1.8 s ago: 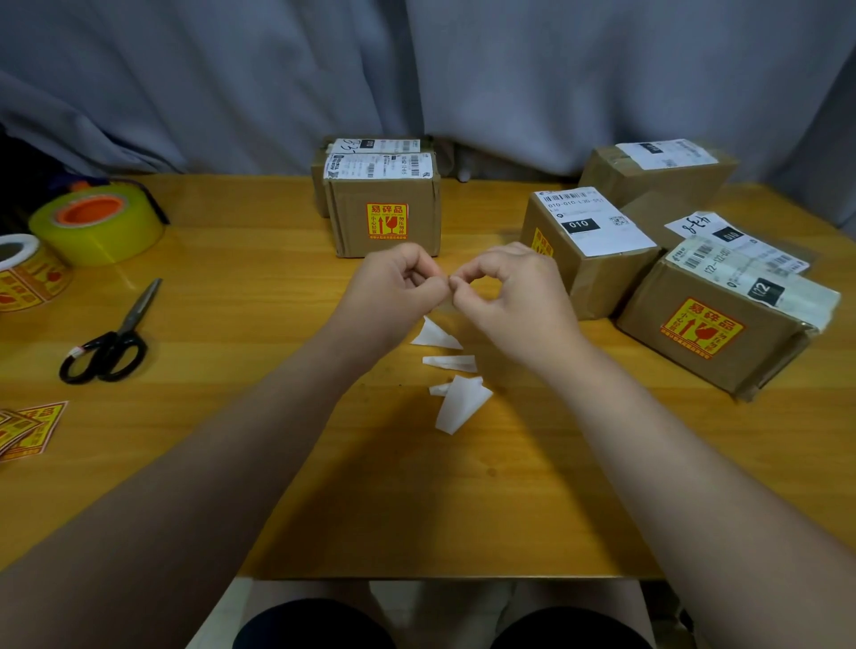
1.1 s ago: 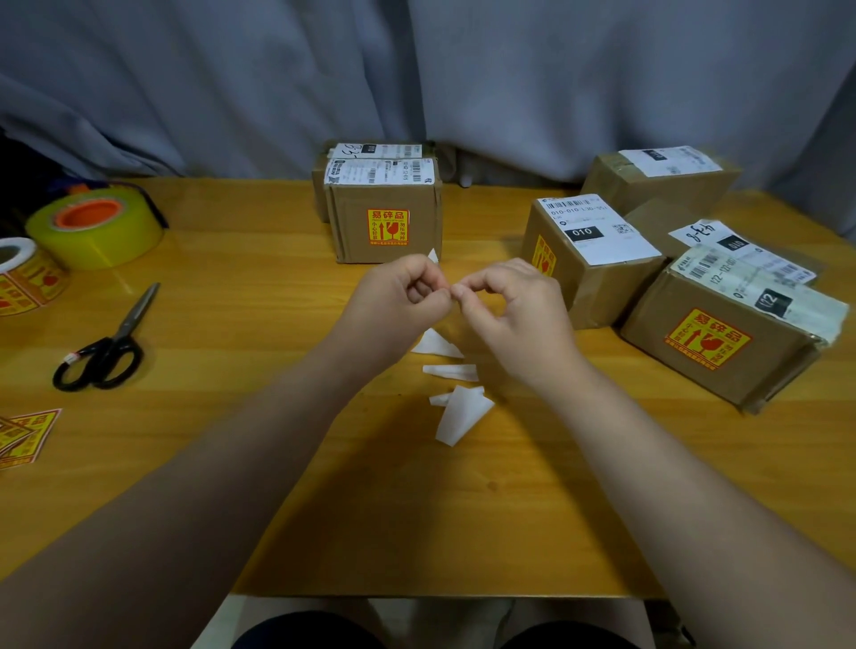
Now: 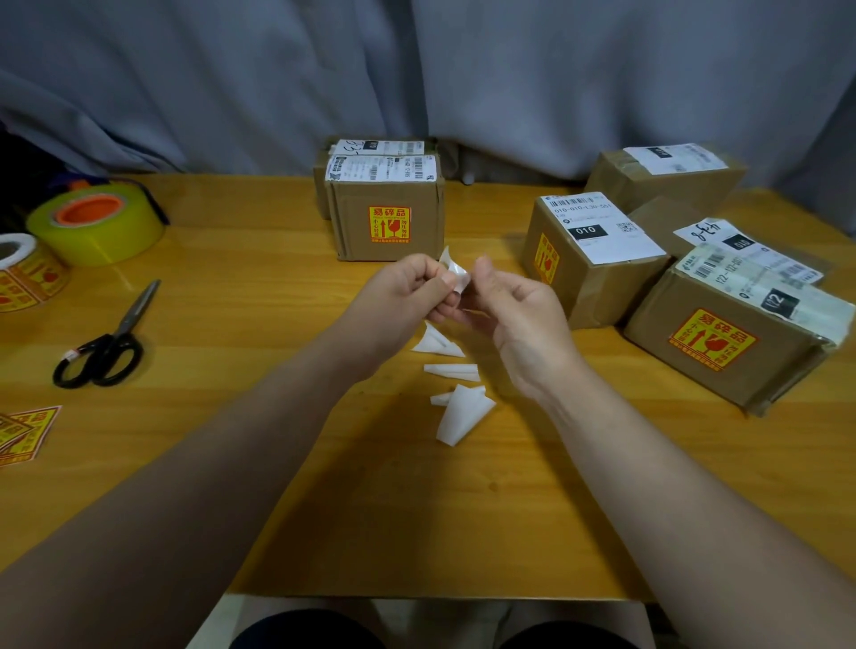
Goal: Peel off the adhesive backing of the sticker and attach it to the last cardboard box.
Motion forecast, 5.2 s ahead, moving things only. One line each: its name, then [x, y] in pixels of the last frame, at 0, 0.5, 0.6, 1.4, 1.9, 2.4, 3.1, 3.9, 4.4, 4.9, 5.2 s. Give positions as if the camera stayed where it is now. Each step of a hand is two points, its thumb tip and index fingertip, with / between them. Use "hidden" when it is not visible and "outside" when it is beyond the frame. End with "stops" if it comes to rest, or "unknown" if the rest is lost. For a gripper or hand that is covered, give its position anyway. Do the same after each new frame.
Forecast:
yellow and red fragile sticker: [455, 273] [464, 292] [461, 290] [451, 292] [455, 298] [453, 285] [458, 299] [461, 275] [456, 279] [467, 261] [492, 239]
white sticker backing paper: [453, 272] [463, 292] [460, 290] [449, 292] [454, 298] [450, 285] [455, 299] [457, 275] [451, 279] [423, 261] [398, 301]
left hand: [454, 275]/[460, 287] [450, 295]/[452, 306] [455, 285]/[458, 304] [451, 297]/[452, 312] [450, 279]/[450, 294] [437, 274]/[436, 295] [454, 274]/[448, 297] [450, 253]/[447, 279] [447, 245]/[441, 266] [403, 237]/[411, 264] [382, 271]/[388, 289]
right hand: [470, 264]/[448, 285] [474, 285]/[470, 295] [473, 283]/[469, 294] [466, 283]/[451, 289] [461, 272]/[444, 284] [468, 261]/[458, 269] [454, 270]/[448, 263] [483, 253]/[469, 248] [465, 252]/[456, 256] [493, 238]/[479, 244] [520, 218]/[508, 224]

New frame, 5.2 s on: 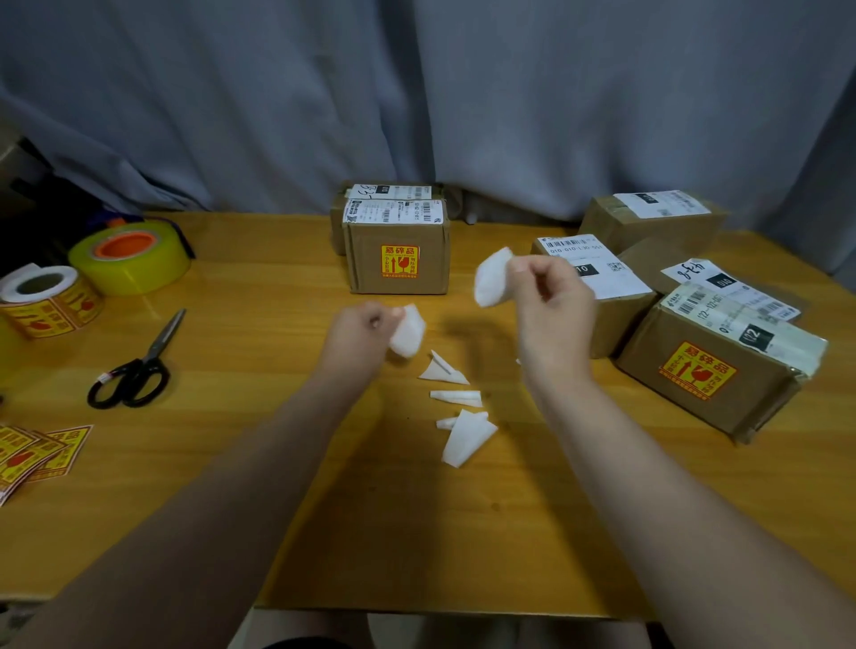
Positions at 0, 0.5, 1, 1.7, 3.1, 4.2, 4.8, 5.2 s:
yellow and red fragile sticker: [494, 277] [540, 218] [689, 165] [688, 171] [485, 265] [428, 331] [439, 343] [456, 288]
white sticker backing paper: [408, 332] [399, 384] stops
long cardboard box: [653, 222] [653, 222] [662, 209] [645, 217] [427, 293] [427, 282] [427, 282] [439, 296]
left hand: [393, 304]/[398, 320] [474, 273]/[465, 257] [648, 209]/[628, 189] [611, 228]/[599, 207] [376, 310]/[350, 264] [442, 333]/[436, 309] [438, 319]/[427, 291] [400, 293]/[386, 259]
right hand: [518, 260]/[508, 264] [571, 203]/[556, 215] [722, 153]/[697, 178] [708, 159]/[677, 187] [514, 259]/[506, 260] [446, 325]/[434, 265] [448, 334]/[455, 338] [459, 288]/[462, 303]

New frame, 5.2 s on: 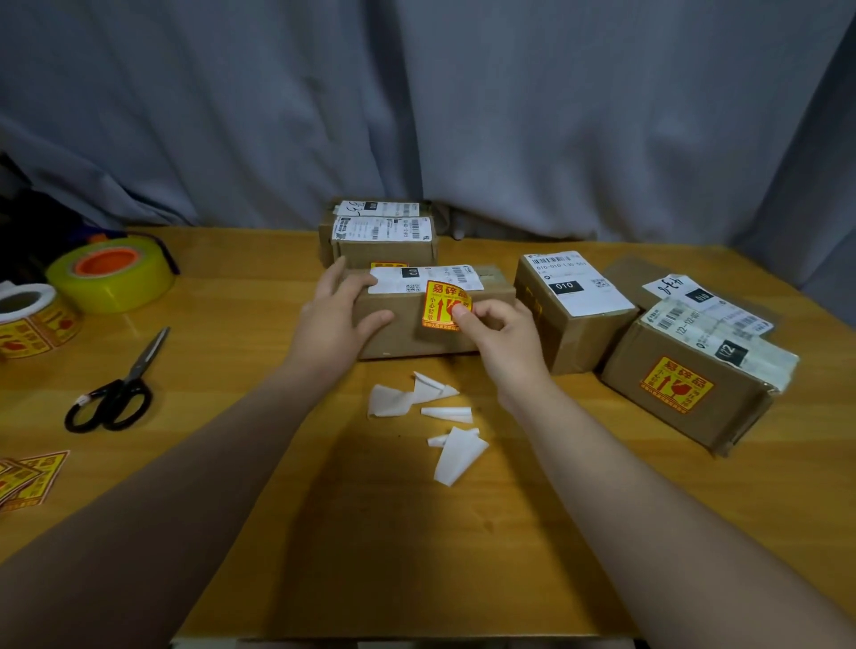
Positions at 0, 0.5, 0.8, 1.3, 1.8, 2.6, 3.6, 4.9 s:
yellow and red fragile sticker: [445, 305] [434, 305] [431, 306] [432, 305] [434, 308] [431, 312] [419, 327] [419, 327]
long cardboard box: [428, 313] [435, 305] [434, 305] [436, 302] [436, 302] [429, 300] [425, 302] [502, 293]
small cardboard box with 010 label: [574, 308] [574, 308] [574, 308] [574, 308] [574, 308] [574, 308] [563, 297] [495, 226]
cardboard box with handwritten label: [682, 294] [682, 294] [682, 294] [682, 294] [682, 294] [682, 294] [682, 294] [600, 274]
left hand: [389, 310]/[375, 276] [394, 277]/[384, 261] [410, 271]/[396, 262] [421, 282]/[393, 264] [420, 285]/[393, 271] [428, 329]/[384, 271] [406, 296]/[379, 286] [512, 289]/[512, 254]
right hand: [448, 305]/[451, 320] [435, 295]/[446, 321] [436, 295]/[445, 319] [435, 293]/[445, 318] [440, 283]/[457, 316] [429, 330]/[491, 279] [528, 290]/[555, 247] [573, 242]/[571, 236]

